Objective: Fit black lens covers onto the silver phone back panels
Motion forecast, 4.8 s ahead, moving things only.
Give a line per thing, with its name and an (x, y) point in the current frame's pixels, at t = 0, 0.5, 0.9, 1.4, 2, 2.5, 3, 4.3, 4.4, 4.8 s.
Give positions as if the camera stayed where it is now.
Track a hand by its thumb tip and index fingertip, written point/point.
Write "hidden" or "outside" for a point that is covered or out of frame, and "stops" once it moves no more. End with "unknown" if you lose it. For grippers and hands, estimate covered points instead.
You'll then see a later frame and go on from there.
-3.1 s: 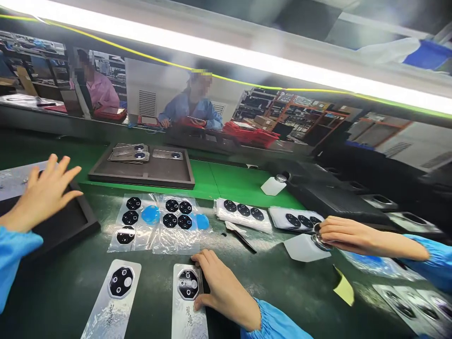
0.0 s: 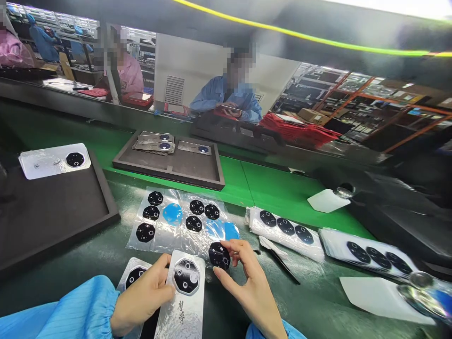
silver phone back panel: (182, 301) (182, 303) (182, 303) (182, 304) (181, 307) (181, 308) (181, 309) (172, 316) (174, 318) (171, 309)
round black lens cover: (219, 255) (218, 256) (217, 257) (215, 261) (190, 282) (189, 282) (189, 282) (186, 286) (187, 290) (182, 279)
left hand: (183, 294)/(189, 260) (180, 292)/(188, 268) (180, 292)/(187, 268) (183, 293)/(190, 266) (185, 298)/(190, 274) (184, 299)/(189, 276) (186, 298)/(192, 272) (183, 273)/(181, 281) (184, 276)/(182, 283) (179, 263)/(179, 271)
right hand: (219, 265)/(221, 246) (217, 264)/(218, 245) (216, 265)/(218, 246) (213, 270)/(215, 250) (196, 296)/(189, 270) (195, 296)/(189, 269) (193, 296)/(187, 270) (181, 301)/(187, 275) (180, 300)/(187, 276) (203, 268)/(198, 256)

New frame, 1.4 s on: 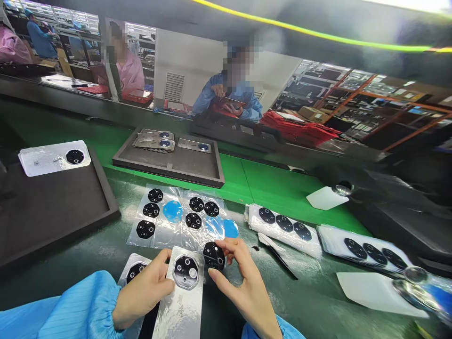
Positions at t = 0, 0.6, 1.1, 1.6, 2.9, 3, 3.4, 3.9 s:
silver phone back panel: (182, 298) (181, 300) (180, 301) (181, 303) (172, 309) (174, 311) (171, 302) (171, 300)
round black lens cover: (214, 256) (189, 277) (189, 276) (188, 277) (186, 281) (188, 285) (182, 274) (181, 271)
left hand: (183, 288)/(190, 262) (184, 292)/(189, 269) (183, 293)/(188, 271) (186, 292)/(192, 267) (182, 268)/(180, 276) (184, 271)/(182, 278) (178, 259)/(178, 267) (186, 276)/(182, 265)
right hand: (212, 265)/(214, 245) (196, 291)/(188, 265) (194, 290)/(188, 264) (193, 290)/(187, 265) (180, 295)/(186, 270) (179, 294)/(186, 271) (202, 263)/(197, 251) (196, 263)/(189, 257)

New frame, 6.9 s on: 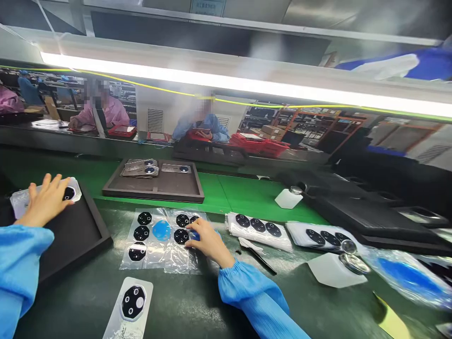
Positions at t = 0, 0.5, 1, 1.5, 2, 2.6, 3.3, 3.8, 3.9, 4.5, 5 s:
silver phone back panel: (127, 315) (131, 324) (132, 324) (154, 318) (184, 307) (182, 307) (183, 310) (183, 312) stops
round black lens cover: (182, 236) (181, 236) (179, 239) (188, 240) (202, 245) (200, 245) (199, 246) (199, 247) (199, 247) (199, 248) (182, 265)
left hand: (80, 195)/(81, 183) (120, 336)/(139, 285) (129, 338)/(137, 291) (151, 324)/(161, 267) (182, 297)/(186, 272) (179, 288)/(183, 269) stops
right hand: (187, 243)/(186, 230) (179, 234)/(182, 229) (186, 246)/(177, 232) (194, 248)/(191, 231) (206, 255)/(204, 239) (204, 258)/(202, 242) (204, 259)/(202, 242) (204, 259)/(201, 243) (204, 260)/(201, 243) (204, 259)/(201, 244) (196, 284)/(187, 260)

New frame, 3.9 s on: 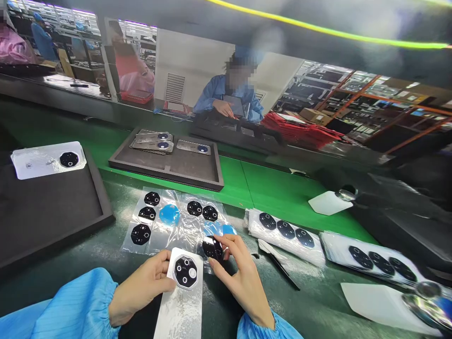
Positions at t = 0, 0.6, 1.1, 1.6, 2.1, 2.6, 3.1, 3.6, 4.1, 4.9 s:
silver phone back panel: (181, 299) (181, 299) (178, 299) (178, 301) (178, 302) (179, 302) (176, 304) (169, 306) (169, 309) (167, 313)
round black lens cover: (213, 249) (213, 249) (190, 273) (188, 276) (188, 275) (187, 275) (185, 277) (181, 280) (183, 282) (183, 285)
left hand: (179, 289)/(187, 263) (180, 287)/(188, 263) (182, 287)/(188, 263) (183, 288)/(187, 269) (182, 288)/(187, 268) (181, 288)/(186, 269) (178, 277)/(184, 264) (173, 267)/(175, 261) (172, 268)/(174, 258) (181, 286)/(183, 262)
right hand: (213, 256)/(212, 237) (213, 256)/(212, 238) (202, 284)/(194, 258) (196, 290)/(186, 262) (195, 290)/(186, 262) (196, 290)/(186, 262) (194, 291)/(183, 262) (185, 295)/(181, 264) (181, 297)/(183, 268) (177, 299)/(186, 273)

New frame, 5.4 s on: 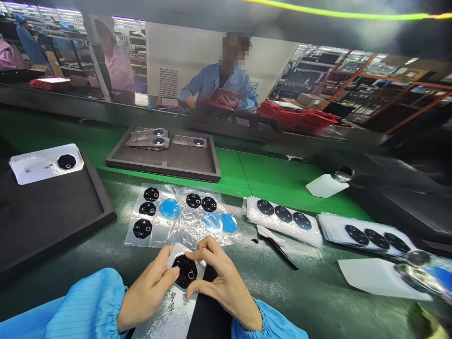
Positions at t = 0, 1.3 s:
left hand: (179, 265)/(184, 256) (188, 274)/(192, 256)
right hand: (180, 284)/(186, 258) (194, 252)/(188, 248)

